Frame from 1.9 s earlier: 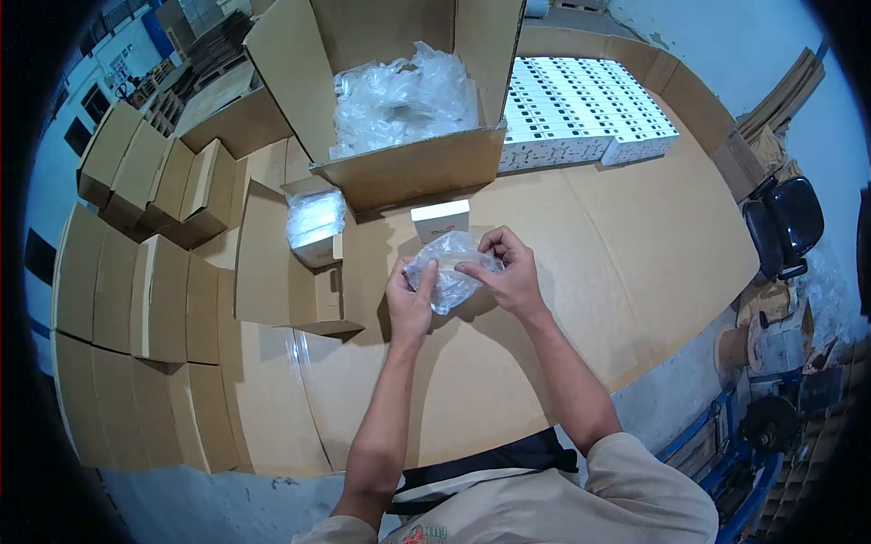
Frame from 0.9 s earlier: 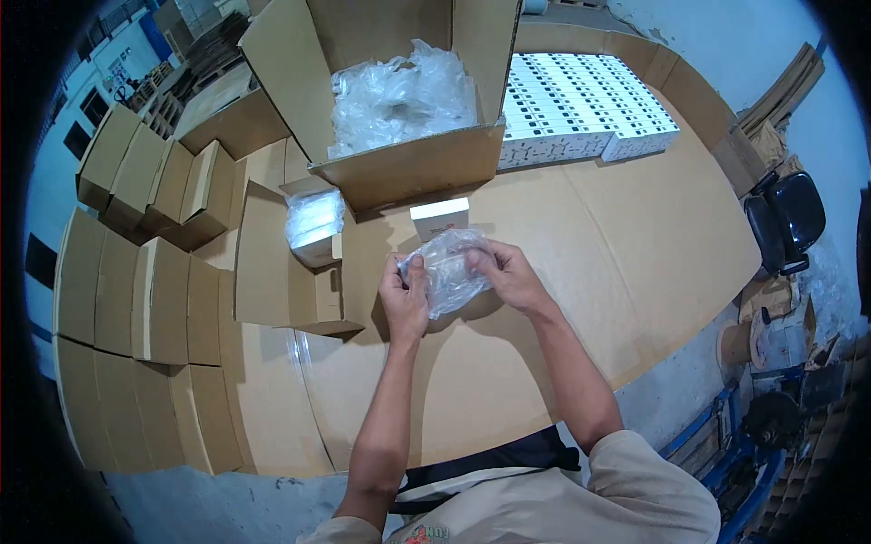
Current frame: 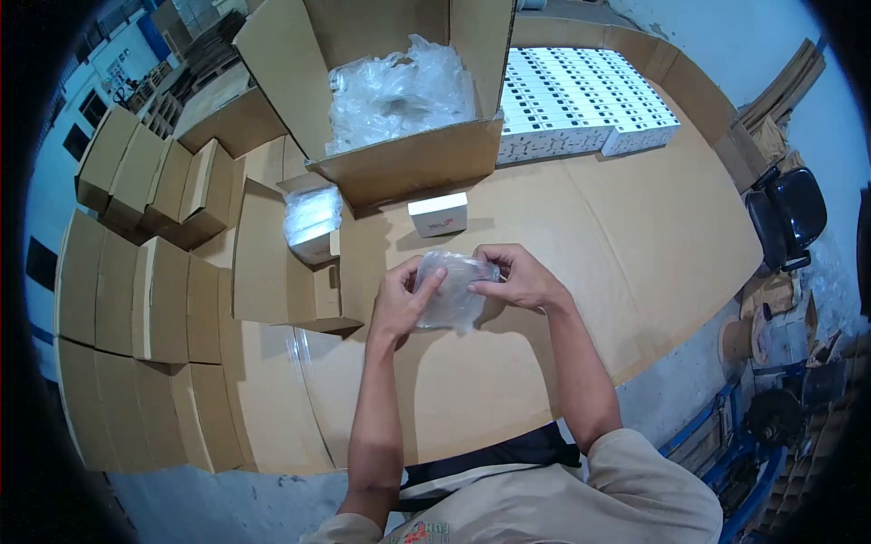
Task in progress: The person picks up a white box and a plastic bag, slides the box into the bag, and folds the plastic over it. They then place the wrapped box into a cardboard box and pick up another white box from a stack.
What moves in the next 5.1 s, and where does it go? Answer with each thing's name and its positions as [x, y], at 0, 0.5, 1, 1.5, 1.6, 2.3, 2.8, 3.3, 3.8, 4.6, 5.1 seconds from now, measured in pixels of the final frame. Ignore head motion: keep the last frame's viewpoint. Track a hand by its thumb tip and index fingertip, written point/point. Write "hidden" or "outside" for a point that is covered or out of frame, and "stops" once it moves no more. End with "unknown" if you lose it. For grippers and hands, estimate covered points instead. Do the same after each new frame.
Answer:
clear plastic bag: [452, 290] [448, 291] [414, 272] [435, 275] [438, 274] [445, 268] [452, 278] [445, 273] [444, 278] [450, 267] [445, 266]
left hand: [443, 273]/[441, 271] [426, 259]/[426, 264] [377, 251]/[382, 252] [399, 255]/[402, 258] [410, 257]/[413, 258] [462, 274]/[440, 258] [465, 282]/[444, 262] [456, 281]/[440, 256] [462, 287]/[446, 268] [458, 286]/[443, 269] [456, 283]/[440, 268]
right hand: [469, 291]/[481, 284] [472, 296]/[471, 286] [457, 285]/[464, 287] [454, 252]/[460, 255] [466, 242]/[470, 255] [483, 232]/[478, 244] [469, 255]/[471, 238] [467, 270]/[467, 253] [440, 268]/[440, 258] [485, 199]/[477, 186] [464, 218]/[459, 196]

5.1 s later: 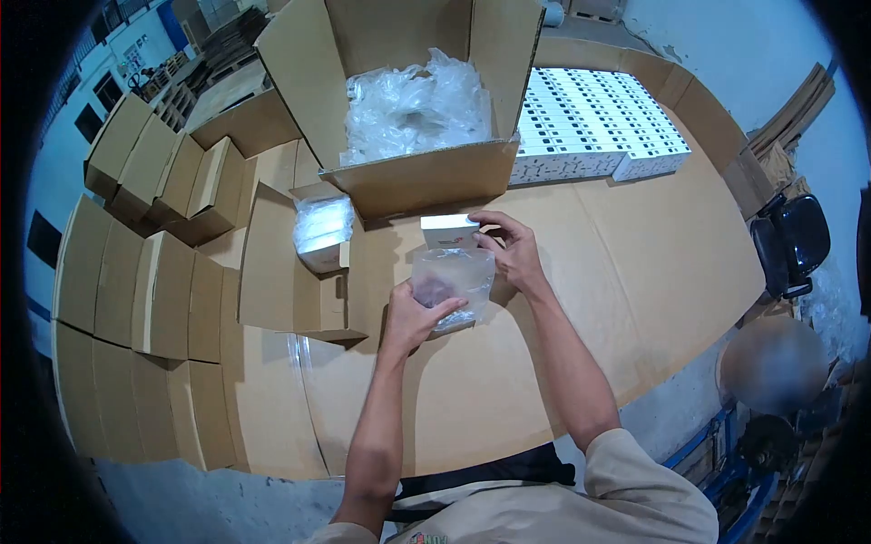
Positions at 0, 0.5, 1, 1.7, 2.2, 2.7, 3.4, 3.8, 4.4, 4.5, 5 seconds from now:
clear plastic bag: [453, 284] [453, 282] [449, 280] [447, 283] [450, 284] [450, 289] [449, 275] [445, 272] stops
small white box with logo: [449, 231] [468, 206] [462, 212] [463, 232] [453, 247] [453, 253] [448, 270] stops
left hand: [463, 302]/[447, 286] [460, 301]/[444, 283] [457, 297]/[441, 279] [453, 292]/[438, 275] [454, 289]/[437, 264] [433, 263]/[438, 262] [428, 262]/[433, 259] [418, 260]/[425, 253] [398, 259]/[416, 252] [394, 260]/[410, 251] [426, 265]/[426, 254]
right hand: [475, 238]/[471, 216] [494, 221]/[505, 207] [494, 226]/[502, 220] [494, 229]/[501, 217] [481, 236]/[487, 224] [471, 268]/[477, 225] [470, 266]/[469, 242] [464, 262]/[462, 248] [455, 256]/[460, 226] [449, 266]/[451, 239] [454, 267]/[451, 254]

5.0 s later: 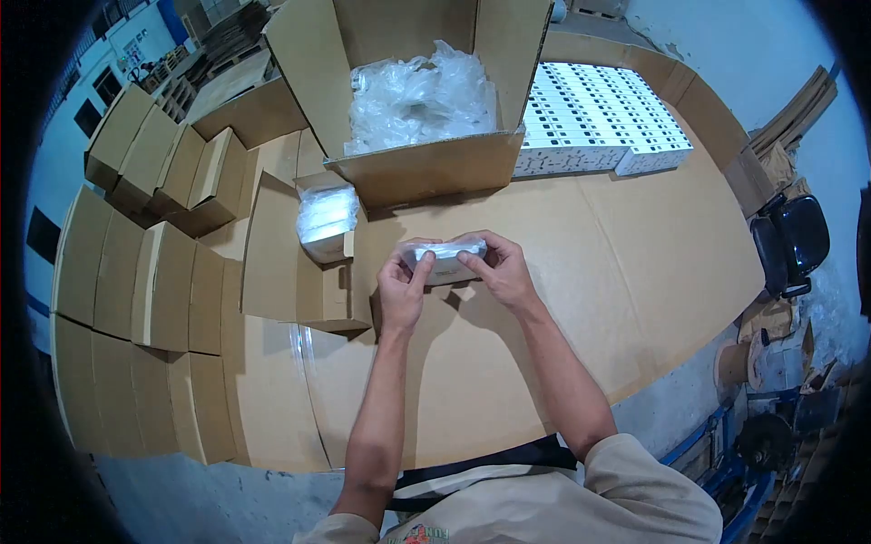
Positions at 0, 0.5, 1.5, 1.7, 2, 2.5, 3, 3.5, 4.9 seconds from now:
clear plastic bag: [445, 260] [448, 261] [447, 261] [445, 261] [447, 264] [450, 254] [456, 262] [454, 262] [310, 237]
small white box with logo: [446, 262] [449, 264] [448, 263] [447, 264] [449, 265] [453, 255] [456, 262] [454, 262] [313, 239]
left hand: [430, 255]/[430, 244] [428, 254]/[429, 250] [423, 250]/[415, 253] [423, 250]/[417, 251] [425, 251]/[417, 250] [453, 268]/[451, 255] [442, 265]/[437, 249] [443, 263]/[430, 242] [423, 379]/[409, 354]
right hand: [459, 257]/[456, 244] [469, 247]/[470, 250] [472, 271]/[462, 251] [470, 269]/[462, 246] [468, 269]/[464, 246] [466, 263]/[467, 240] [473, 269]/[472, 246] [478, 267]/[468, 238] [350, 239]/[343, 218]

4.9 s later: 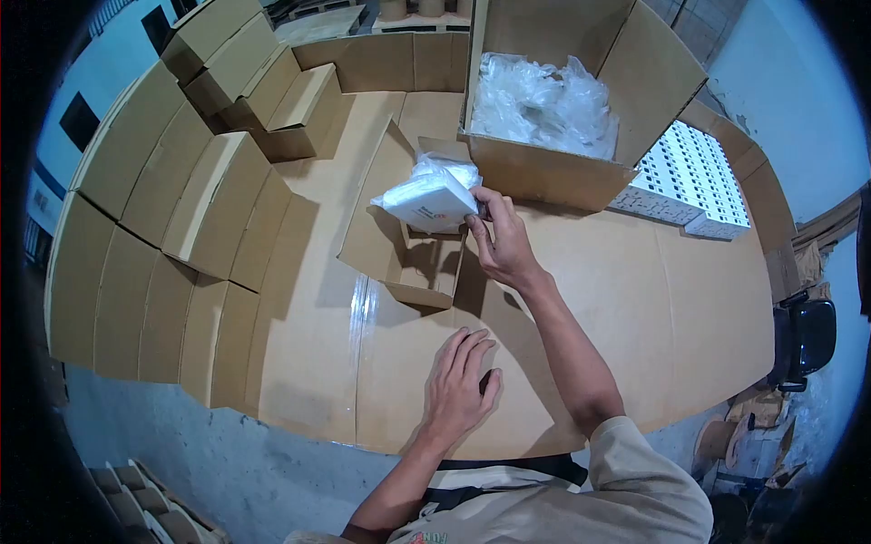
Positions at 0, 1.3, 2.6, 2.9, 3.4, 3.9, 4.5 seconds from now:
small white box with logo: [702, 227] [702, 227] [702, 227] [702, 227] [708, 230] [703, 248] [628, 238]
left hand: [495, 373]/[489, 345] [494, 372]/[488, 345] [548, 262]/[548, 241] [552, 243]/[551, 223] [554, 245]/[552, 227] [550, 248]/[551, 223] [543, 242]/[534, 216]
right hand: [471, 217]/[471, 194] [464, 227]/[446, 209] [682, 246]/[704, 226] [707, 242]/[726, 221] [711, 243]/[722, 229] [713, 254]/[721, 244] [635, 246]/[650, 236]

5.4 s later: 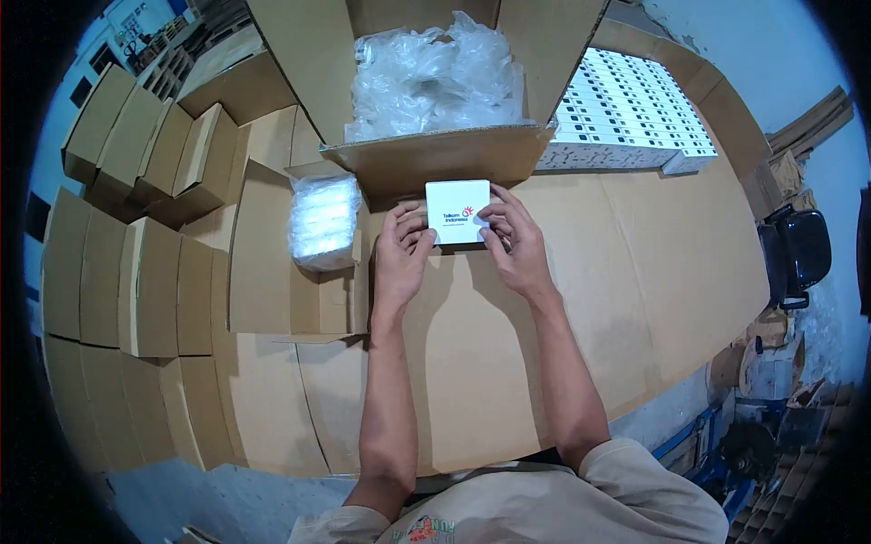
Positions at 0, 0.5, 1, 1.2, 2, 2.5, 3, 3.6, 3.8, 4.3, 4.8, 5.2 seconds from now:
clear plastic bag: hidden hidden hidden hidden hidden hidden hidden [448, 47] [445, 42] [446, 21] [472, 224] [467, 307]
left hand: [431, 229]/[420, 208] [430, 240]/[426, 214] [432, 243]/[428, 218] [433, 245]/[427, 218] [460, 98]/[459, 74] [463, 120]/[471, 94] [465, 76]/[458, 40] [455, 36]/[441, 43] [459, 35]/[432, 43] [452, 16]/[440, 12] [478, 230]/[460, 190] [477, 307]/[465, 281]
right hand: [483, 230]/[486, 209] [484, 235]/[495, 207] [484, 237]/[494, 208] [485, 238]/[493, 210] [507, 239]/[511, 198] [508, 238]/[510, 199] [507, 238]/[511, 199] [507, 238]/[510, 198] [505, 240]/[509, 201] [509, 240]/[513, 204] [519, 258]/[524, 238] [481, 291]/[478, 284]

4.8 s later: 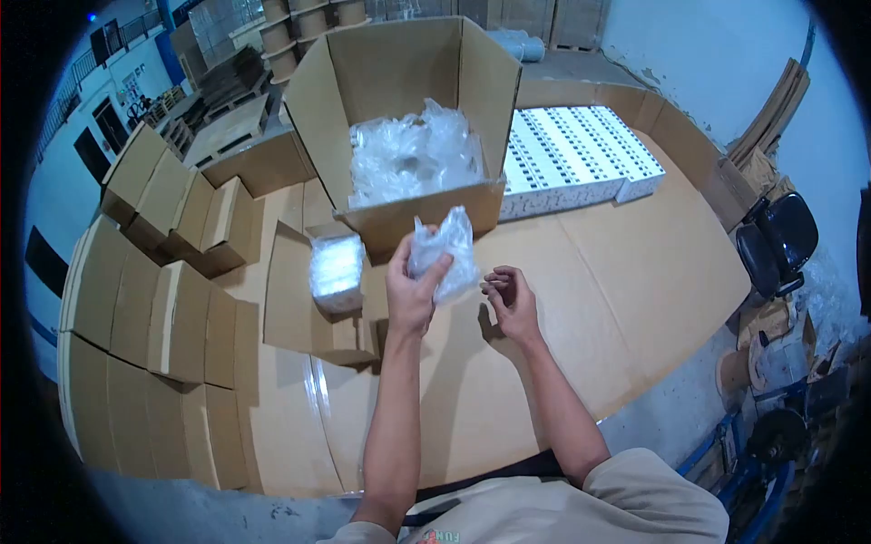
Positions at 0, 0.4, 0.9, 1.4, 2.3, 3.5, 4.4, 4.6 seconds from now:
clear plastic bag: [444, 253] [453, 326] [448, 327] [456, 324] [442, 319] [469, 314] [444, 320] [446, 321]
left hand: [448, 255]/[434, 232] [460, 324]/[449, 307] [423, 301]/[423, 306] [430, 304]/[430, 307] [412, 299]/[421, 303] [421, 305]/[415, 289] [414, 300]/[427, 305] [422, 302]/[427, 306]
right hand: [492, 287]/[493, 271] [462, 311]/[459, 307] [461, 309]/[466, 314] [485, 289]/[478, 295] [453, 321]/[451, 315] [493, 284]/[479, 294] [467, 300]/[473, 310] [467, 297]/[474, 307]

